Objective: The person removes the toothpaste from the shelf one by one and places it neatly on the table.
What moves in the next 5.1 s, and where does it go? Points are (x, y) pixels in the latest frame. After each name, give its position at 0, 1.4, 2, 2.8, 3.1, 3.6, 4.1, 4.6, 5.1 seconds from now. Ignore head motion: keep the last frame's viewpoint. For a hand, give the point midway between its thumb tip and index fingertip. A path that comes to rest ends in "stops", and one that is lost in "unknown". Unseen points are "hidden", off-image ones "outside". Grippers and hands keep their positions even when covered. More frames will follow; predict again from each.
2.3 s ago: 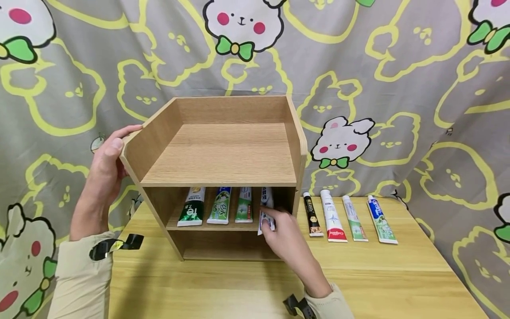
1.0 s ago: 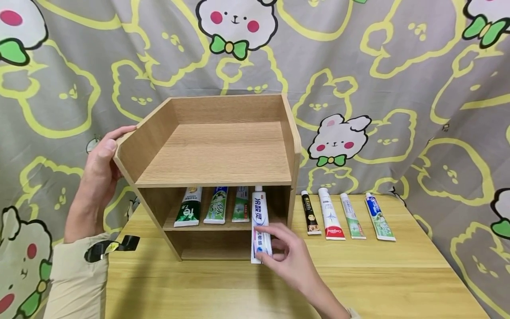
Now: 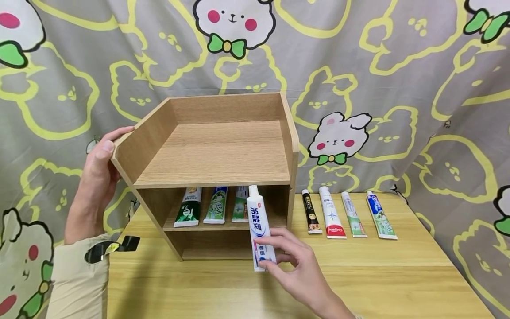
white toothpaste tube with blue lettering: (260, 229) (304, 227) (316, 230) (318, 236) (319, 240) (322, 246) (323, 252) (323, 258) (322, 266)
right hand: (259, 253) (305, 251) (316, 251) (321, 253) (321, 257) (324, 260) (325, 264) (325, 271) (322, 277)

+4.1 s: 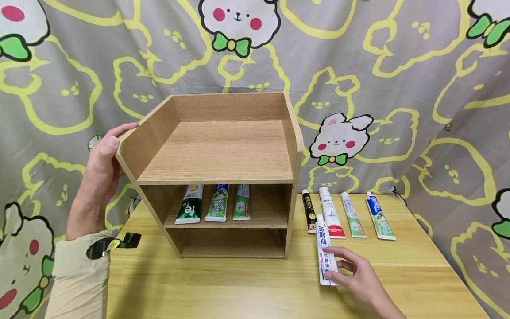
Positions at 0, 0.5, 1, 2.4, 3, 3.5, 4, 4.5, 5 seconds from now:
white toothpaste tube with blue lettering: (324, 251) (323, 256) (322, 264) (323, 265) (322, 264) (327, 255) stops
right hand: (326, 263) (325, 270) (322, 276) (326, 276) (328, 278) (325, 268) (313, 257) (298, 252) (269, 241)

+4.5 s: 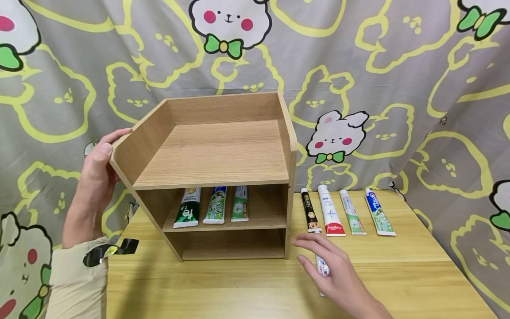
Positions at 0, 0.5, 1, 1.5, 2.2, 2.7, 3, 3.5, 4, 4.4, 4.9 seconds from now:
silver and light green toothpaste tube: (240, 202) (240, 202) (240, 202) (240, 202) (238, 202) (237, 203) (237, 202) (245, 203) (248, 205) (247, 209) (248, 212)
right hand: (296, 252) (266, 242) (251, 224) (240, 212) (230, 205) (231, 204) (230, 205) (238, 203) (244, 209) (243, 215) (245, 222)

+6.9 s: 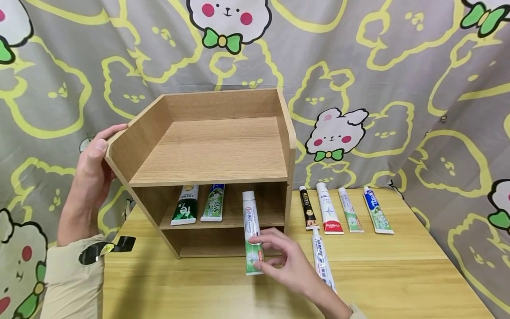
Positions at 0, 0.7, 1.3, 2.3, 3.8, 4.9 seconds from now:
silver and light green toothpaste tube: (252, 234) (262, 233) (274, 233) (299, 231) (340, 246) (345, 260)
right hand: (252, 256) (263, 258) (276, 259) (301, 258) (345, 262) (350, 273)

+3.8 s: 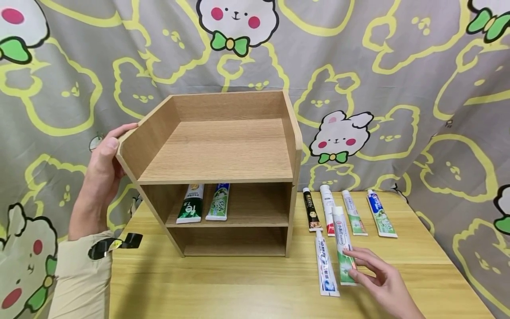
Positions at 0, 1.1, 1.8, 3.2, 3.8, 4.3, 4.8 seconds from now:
silver and light green toothpaste tube: (343, 247) (349, 262) (346, 267) stops
right hand: (349, 263) (353, 275) (352, 281) (352, 274) (338, 262) (321, 252) (297, 248)

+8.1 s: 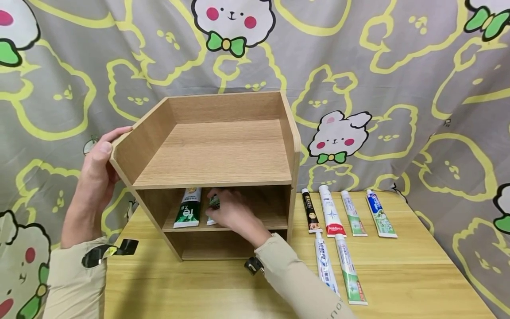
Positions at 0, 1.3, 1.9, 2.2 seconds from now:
blue and green toothpaste tube: (214, 204) (220, 205) (222, 210) (222, 215)
right hand: (208, 205) (216, 205) (220, 213) (221, 219)

